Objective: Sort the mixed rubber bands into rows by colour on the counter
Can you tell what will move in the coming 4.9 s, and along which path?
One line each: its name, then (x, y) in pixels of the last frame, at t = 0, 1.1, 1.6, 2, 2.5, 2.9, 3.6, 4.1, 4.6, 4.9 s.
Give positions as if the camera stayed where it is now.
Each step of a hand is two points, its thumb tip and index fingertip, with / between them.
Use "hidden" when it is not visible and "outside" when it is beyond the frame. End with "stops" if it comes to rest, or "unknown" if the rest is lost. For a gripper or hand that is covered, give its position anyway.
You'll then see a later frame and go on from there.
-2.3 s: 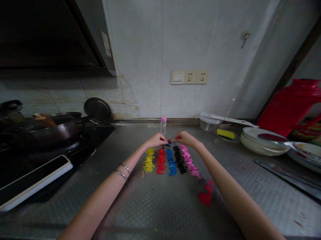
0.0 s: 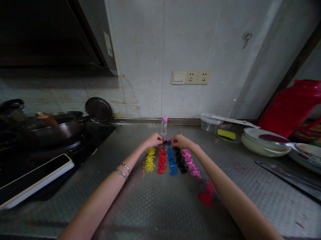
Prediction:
left hand: (162, 142)/(162, 145) (164, 146)/(164, 146) (162, 141)/(163, 142) (169, 145)/(169, 146) (164, 139)/(163, 142) (155, 134)/(155, 137) (151, 132)/(152, 136) stops
right hand: (174, 144)/(173, 146) (181, 142)/(179, 143) (179, 141)/(177, 142) (180, 140)/(178, 142) (183, 140)/(180, 137) (181, 141)/(180, 141) (181, 141)/(181, 141) stops

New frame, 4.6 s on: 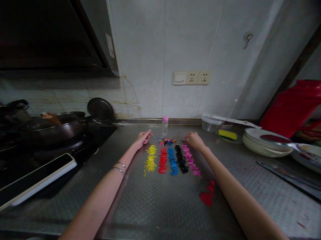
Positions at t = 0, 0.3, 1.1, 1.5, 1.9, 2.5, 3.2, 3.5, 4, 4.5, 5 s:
pink rubber band: hidden hidden hidden (172, 141) (178, 136) (190, 144) hidden hidden hidden hidden hidden
pink rubber band: hidden hidden hidden hidden hidden hidden hidden hidden hidden (163, 142) (184, 143)
left hand: (151, 130)/(152, 135) (151, 130)/(153, 135) (153, 133)/(152, 137) (153, 134)/(151, 136) (152, 134)/(151, 135) (152, 134)/(152, 137) (161, 146)/(161, 145) (161, 145)/(161, 146) (163, 145)/(163, 146) (164, 143)/(164, 144) (183, 143)/(183, 143)
right hand: (185, 139)/(185, 139) (185, 140)/(184, 141) (175, 144)/(174, 145) (174, 144)/(172, 144) (181, 138)/(177, 136) (194, 146)/(190, 146) (191, 147)/(188, 147) (190, 147)/(188, 147) (189, 147)/(187, 147) (190, 147)/(186, 146) (193, 147)/(188, 145)

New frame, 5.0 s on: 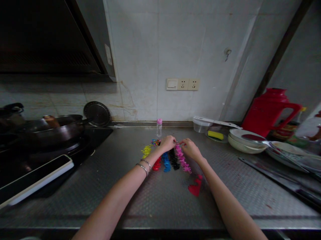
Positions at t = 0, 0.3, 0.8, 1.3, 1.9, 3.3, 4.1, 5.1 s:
left hand: (175, 143)/(176, 143) (161, 135)/(161, 135) (141, 140)/(142, 139) (141, 140)/(143, 141) (141, 140)/(143, 141) (141, 141)/(143, 141) (163, 145)/(164, 145) (162, 143)/(163, 141)
right hand: (184, 146)/(180, 145) (184, 146)/(180, 144) (183, 147)/(180, 145) (174, 144)/(170, 144) (165, 145)/(163, 145) (170, 142)/(169, 138) (178, 141)/(175, 139) (178, 143)/(176, 142)

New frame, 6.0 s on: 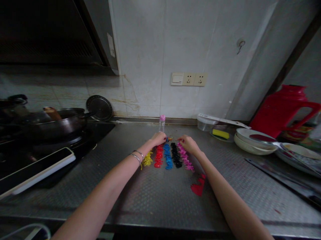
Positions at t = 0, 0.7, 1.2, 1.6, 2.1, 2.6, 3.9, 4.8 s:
pink rubber band: hidden hidden hidden hidden hidden (168, 139) (180, 140) (180, 140)
right hand: (181, 142)/(178, 141) (181, 142)/(177, 141) (181, 142)/(177, 141) (180, 142)/(176, 141) (171, 141)/(171, 140) (170, 141)/(169, 139) (186, 138)/(183, 137) (188, 141)/(185, 140)

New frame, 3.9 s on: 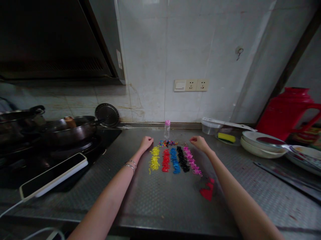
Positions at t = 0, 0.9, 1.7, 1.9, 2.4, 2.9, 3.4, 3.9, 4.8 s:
yellow rubber band: hidden (160, 144) (158, 143) (156, 145) (154, 146) hidden hidden hidden hidden
red rubber band: hidden hidden hidden hidden hidden hidden hidden (178, 143) (164, 146)
left hand: (153, 139)/(153, 143) (160, 145)/(160, 145) (156, 144)/(158, 146) (155, 145)/(156, 147) (154, 146)/(155, 147) (151, 139)/(151, 143) stops
right hand: (192, 142)/(189, 141) (194, 145)/(191, 144) (194, 146)/(191, 145) (194, 146)/(191, 145) (193, 146)/(191, 146) (193, 146)/(191, 145) (187, 143)/(184, 141) (181, 143)/(177, 142) (165, 145)/(165, 145)

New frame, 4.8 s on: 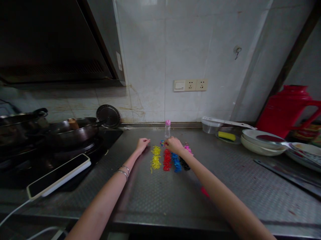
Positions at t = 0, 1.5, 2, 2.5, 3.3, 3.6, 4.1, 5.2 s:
left hand: (150, 140)/(150, 143) (157, 144)/(158, 144) (163, 145)/(163, 146) (169, 144)/(170, 145) (153, 134)/(154, 139) (148, 134)/(149, 139) (149, 136)/(150, 141) (149, 137)/(150, 141)
right hand: (166, 145)/(166, 145) (193, 145)/(190, 144) (193, 145)/(190, 145) (193, 145)/(190, 145) (193, 146)/(190, 145) (193, 146)/(190, 145) (189, 143)/(186, 142) (180, 141)/(179, 141)

